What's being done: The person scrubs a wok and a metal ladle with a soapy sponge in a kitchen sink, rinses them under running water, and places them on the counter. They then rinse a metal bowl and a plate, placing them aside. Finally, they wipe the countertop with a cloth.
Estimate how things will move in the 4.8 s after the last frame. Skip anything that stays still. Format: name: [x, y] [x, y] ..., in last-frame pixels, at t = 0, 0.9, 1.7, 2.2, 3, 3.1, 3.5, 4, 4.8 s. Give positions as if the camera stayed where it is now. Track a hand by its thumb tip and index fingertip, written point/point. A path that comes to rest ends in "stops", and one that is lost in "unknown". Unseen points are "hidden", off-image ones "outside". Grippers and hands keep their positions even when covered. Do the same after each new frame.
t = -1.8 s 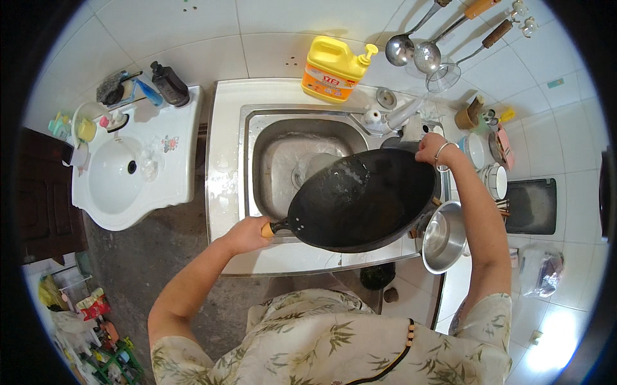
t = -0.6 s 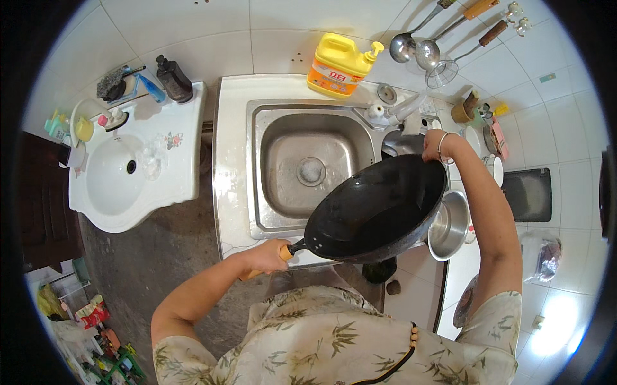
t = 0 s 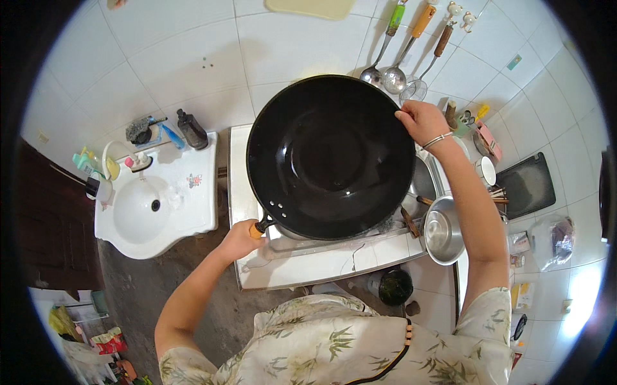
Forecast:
black wok with wooden handle: [331, 157] [294, 187] [322, 205] [318, 197] [326, 207] [336, 215] [378, 226] [391, 208] [304, 181]
white swivel faucet: [378, 131] [373, 133] [363, 137] [367, 134] [381, 128] stops
left hand: [266, 242]/[259, 235] [254, 268]/[248, 262] [286, 284]/[279, 279] [282, 271]/[277, 265] [279, 284]/[274, 278] [283, 291]/[278, 285] [307, 289]/[306, 281] [313, 262]/[313, 256] [231, 231]/[230, 223]
right hand: [399, 114]/[406, 117] [359, 145]/[363, 144] [357, 151]/[349, 144] [357, 148]/[352, 140] [364, 169]/[367, 168] [377, 179]/[380, 179] [423, 193]/[427, 193] [446, 175]/[450, 176] [359, 171]/[362, 171]

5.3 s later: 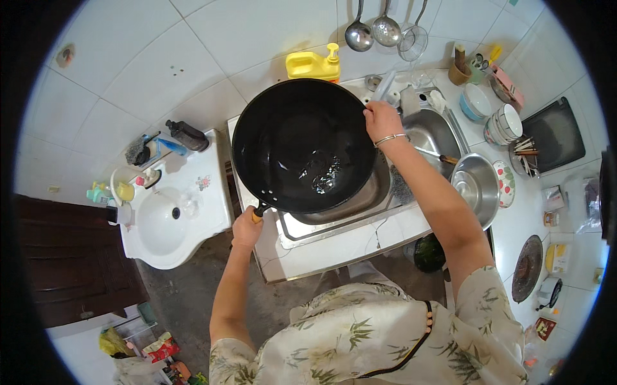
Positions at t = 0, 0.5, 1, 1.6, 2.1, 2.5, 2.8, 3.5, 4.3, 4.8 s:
black wok with wooden handle: [304, 146] [332, 144] [283, 124] [270, 85] [275, 101] [265, 115] [258, 65] [273, 79] [493, 241] [522, 271]
left hand: [259, 218]/[254, 211] [286, 228]/[279, 220] [194, 191]/[194, 191] [173, 181]/[172, 181] [194, 197]/[193, 199] [193, 212]/[192, 212] [160, 181]/[160, 184] [171, 174]/[170, 171] [428, 218]/[437, 214] [506, 275]/[509, 269]
right hand: [366, 111]/[368, 110] [387, 84]/[391, 85] [357, 115]/[359, 117] [384, 64]/[387, 64] [375, 71]/[378, 71] [358, 78]/[363, 77] [386, 43]/[390, 41] [390, 61]/[392, 59] [526, 264]/[524, 265] [542, 282]/[542, 280]

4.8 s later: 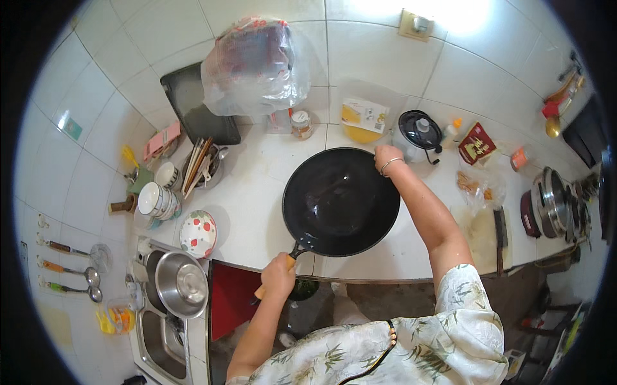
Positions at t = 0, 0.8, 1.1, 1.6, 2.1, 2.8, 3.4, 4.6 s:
black wok with wooden handle: [340, 202] [352, 197] [351, 192] [356, 178] [354, 169] stops
stainless steel bowl: [180, 284] [180, 284] [180, 284] [180, 284] [186, 278] [152, 318] [166, 364] [154, 338]
left hand: [291, 267]/[285, 261] [338, 268]/[327, 254] [337, 272]/[326, 260] [267, 321]/[255, 311] [225, 365]/[219, 359] [172, 333]/[181, 330] [188, 375]/[190, 372] [175, 349]/[180, 345]
right hand: [380, 161]/[380, 159] [368, 150]/[369, 150] [366, 157]/[364, 140] [313, 180]/[308, 167] [218, 261]/[226, 259] [179, 291]/[183, 290] [186, 325]/[176, 307] [172, 326]/[175, 320]

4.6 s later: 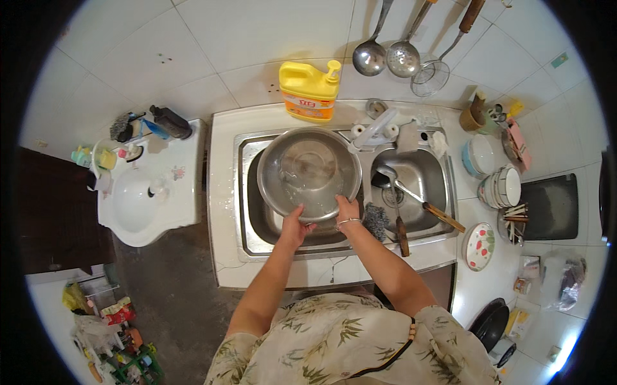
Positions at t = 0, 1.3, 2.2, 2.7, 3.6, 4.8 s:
stainless steel bowl: [309, 174] [301, 190] [320, 196] [308, 191] [309, 186] [326, 188]
gray dish sponge: [408, 137] [408, 137] [408, 137] [405, 133] hidden [324, 149]
left hand: [300, 204]/[302, 203] [281, 218]/[282, 222] [311, 222]/[310, 220] [261, 203]/[273, 196] [272, 199]/[281, 193] [295, 184]/[302, 193]
right hand: [336, 195]/[340, 190] [334, 191]/[342, 193] [348, 176]/[353, 191] [399, 143]/[405, 133] [348, 144]/[352, 143] [319, 172]/[313, 161]

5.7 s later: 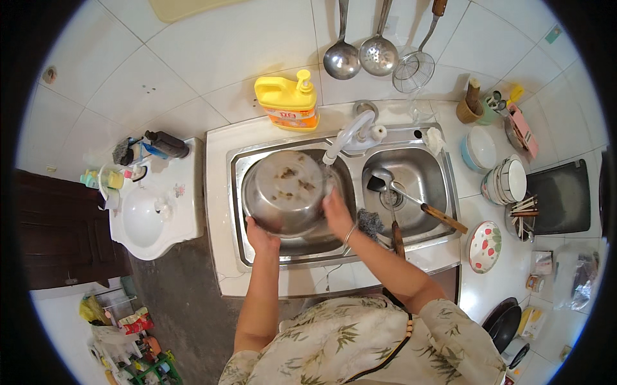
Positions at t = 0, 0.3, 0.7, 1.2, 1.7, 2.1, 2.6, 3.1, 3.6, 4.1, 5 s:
stainless steel bowl: [286, 193] [306, 200] [300, 196] [294, 196] [303, 200] [274, 195] [255, 200] [257, 203] [270, 207] [263, 203] [287, 223]
gray dish sponge: [329, 184] [323, 165] [341, 176] [350, 178] [350, 190] [350, 198] [337, 177] [336, 197] [408, 136] [399, 134] [399, 134]
left hand: [248, 216]/[259, 206] [276, 210]/[280, 221] [316, 232]/[311, 231] [290, 228]/[297, 229] [293, 231]/[301, 234] [266, 232]/[240, 217] [255, 237]/[222, 221] [253, 239]/[224, 225] [262, 245]/[233, 227] [259, 240]/[228, 227] [262, 246]/[249, 220]
right hand: [324, 199]/[325, 184] [323, 159]/[315, 165] [335, 187]/[335, 184] [348, 168]/[354, 174] [346, 145]/[349, 141] [344, 183]/[341, 184] [337, 169]/[330, 189] [331, 184]/[335, 193] [395, 138]/[407, 133] [398, 149]/[400, 135] [337, 196]/[324, 178]

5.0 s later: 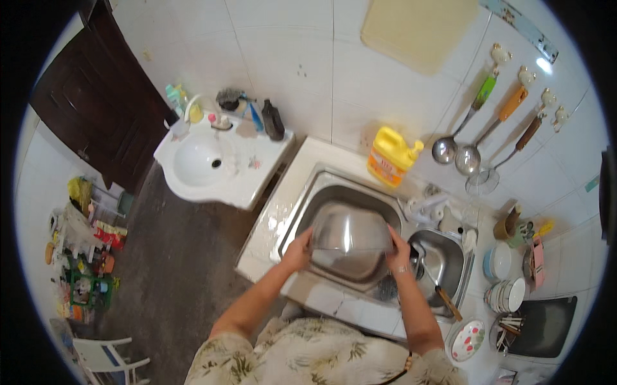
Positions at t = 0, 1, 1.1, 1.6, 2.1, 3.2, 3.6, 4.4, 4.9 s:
stainless steel bowl: [349, 241] [327, 198] [327, 201] [312, 160] [308, 156] stops
small white cloth: [469, 241] [469, 241] [469, 241] [469, 241] [469, 241] [382, 250] [346, 233] [359, 213] [348, 250]
left hand: [309, 249]/[314, 223] [299, 217]/[301, 215] [299, 218]/[301, 217] [297, 180]/[302, 182] [302, 194]/[306, 200] [375, 235]/[383, 238] [343, 222]/[345, 226] [353, 210]/[348, 222] [332, 247]/[339, 239]
right hand: [388, 243]/[388, 225] [365, 228]/[365, 222] [365, 235]/[368, 229] [373, 254]/[371, 250] [405, 254]/[412, 245] [383, 254]/[386, 247] [392, 260]/[394, 255] [399, 254]/[397, 251] [371, 253]/[367, 252]

